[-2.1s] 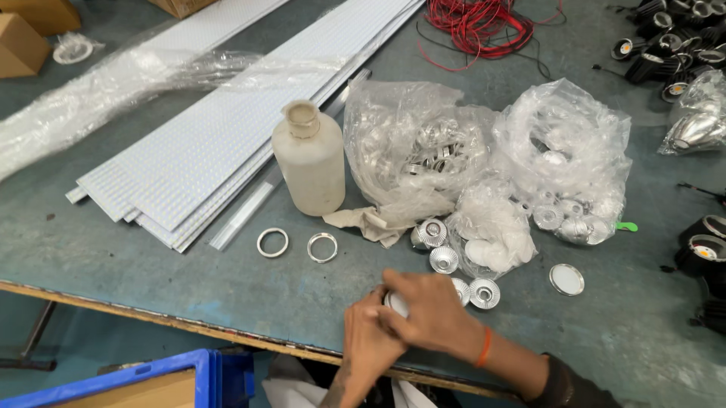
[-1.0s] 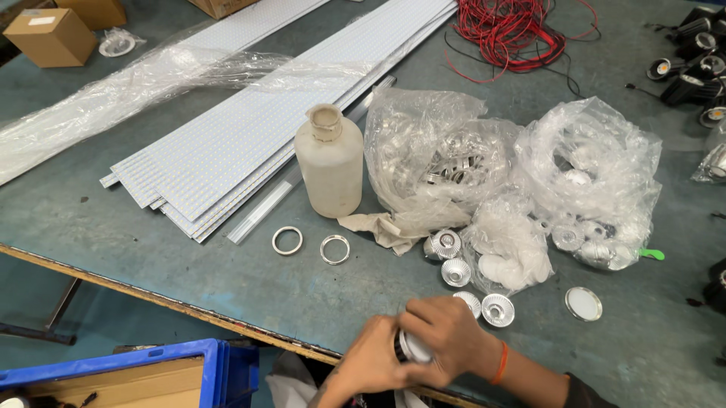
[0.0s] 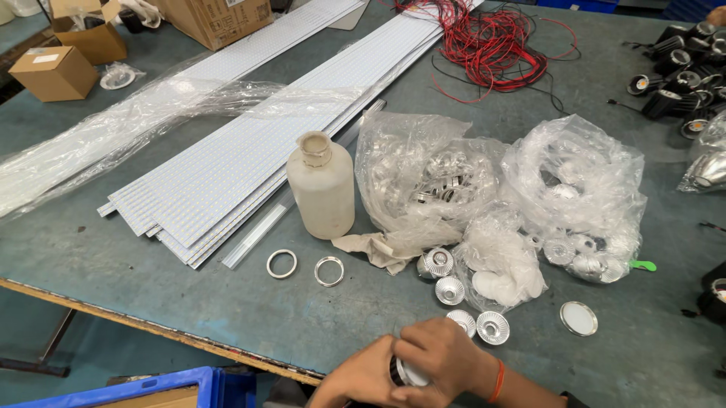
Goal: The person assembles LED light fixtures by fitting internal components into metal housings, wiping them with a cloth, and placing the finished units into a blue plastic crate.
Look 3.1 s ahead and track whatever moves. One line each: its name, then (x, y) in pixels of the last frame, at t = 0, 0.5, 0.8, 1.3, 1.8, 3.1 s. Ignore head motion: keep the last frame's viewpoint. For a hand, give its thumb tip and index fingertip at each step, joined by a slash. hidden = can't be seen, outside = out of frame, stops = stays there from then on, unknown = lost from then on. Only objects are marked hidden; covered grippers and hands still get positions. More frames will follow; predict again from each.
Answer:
black light fixture with white diffuser and silver rim: (410, 371) (409, 356) (405, 348) (397, 334) (367, 327) (414, 363)
left hand: (416, 397)/(420, 367) (406, 367)/(401, 350) (408, 358)/(399, 343) (418, 356)/(404, 329) (382, 337)/(386, 328) (420, 362)/(412, 356)
right hand: (397, 389)/(406, 353) (392, 374)/(402, 338) (398, 364)/(407, 350) (411, 357)/(398, 309) (424, 301)/(402, 306) (411, 354)/(415, 342)

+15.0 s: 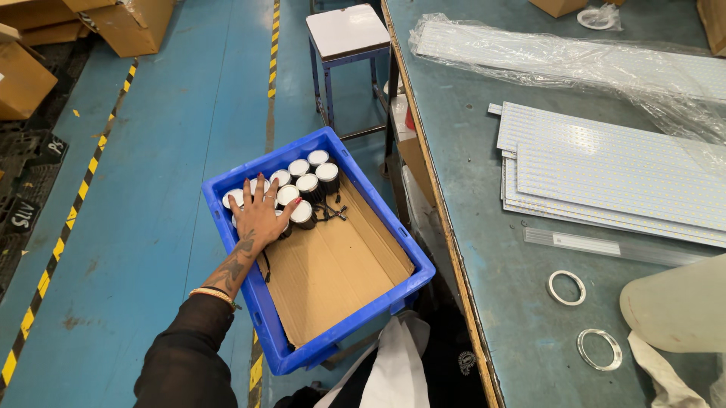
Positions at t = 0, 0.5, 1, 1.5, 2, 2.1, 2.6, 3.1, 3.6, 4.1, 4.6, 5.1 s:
left hand: (298, 202)/(275, 179) (295, 202)/(274, 178) (303, 202)/(282, 176) (425, 190)/(426, 154) outside outside outside outside outside outside outside outside

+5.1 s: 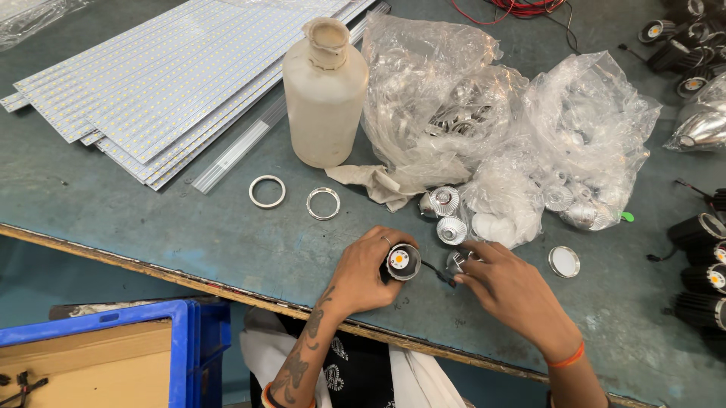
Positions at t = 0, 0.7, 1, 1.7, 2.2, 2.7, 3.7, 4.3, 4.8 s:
silver reflector cup: (458, 263) (453, 275) (456, 275) (424, 263) (421, 266) (418, 261) (411, 261) stops
left hand: (402, 272)/(412, 247) (403, 274)/(412, 246) (407, 276)/(411, 245) (413, 283)/(411, 239) (412, 284)/(410, 240) (414, 282)/(411, 239) (409, 278)/(406, 242) (411, 278)/(406, 241) (419, 280)/(409, 239)
right hand: (458, 280)/(463, 273) (449, 297)/(452, 285) (446, 296)/(449, 276) (415, 285)/(412, 246) (421, 291)/(401, 246) (421, 286)/(410, 244) (416, 282)/(401, 251) (418, 287)/(401, 238) (425, 278)/(402, 247)

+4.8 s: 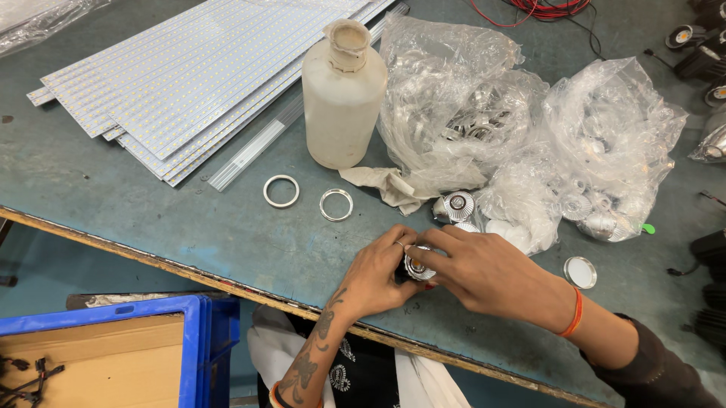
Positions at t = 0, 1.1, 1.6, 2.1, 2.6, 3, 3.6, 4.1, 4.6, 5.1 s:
left hand: (430, 287)/(421, 245) (428, 286)/(422, 246) (429, 287)/(423, 245) (427, 275)/(414, 226) (415, 275)/(415, 226) (415, 274)/(416, 227) (417, 275)/(411, 222) (415, 276)/(413, 227) (418, 277)/(411, 228) (412, 274)/(410, 228)
right hand: (437, 286)/(414, 254) (436, 281)/(408, 259) (435, 281)/(408, 258) (442, 266)/(412, 238) (441, 270)/(414, 240) (438, 271)/(414, 242) (440, 268)/(412, 236) (433, 270)/(413, 250) (435, 275)/(414, 236) (420, 278)/(406, 239)

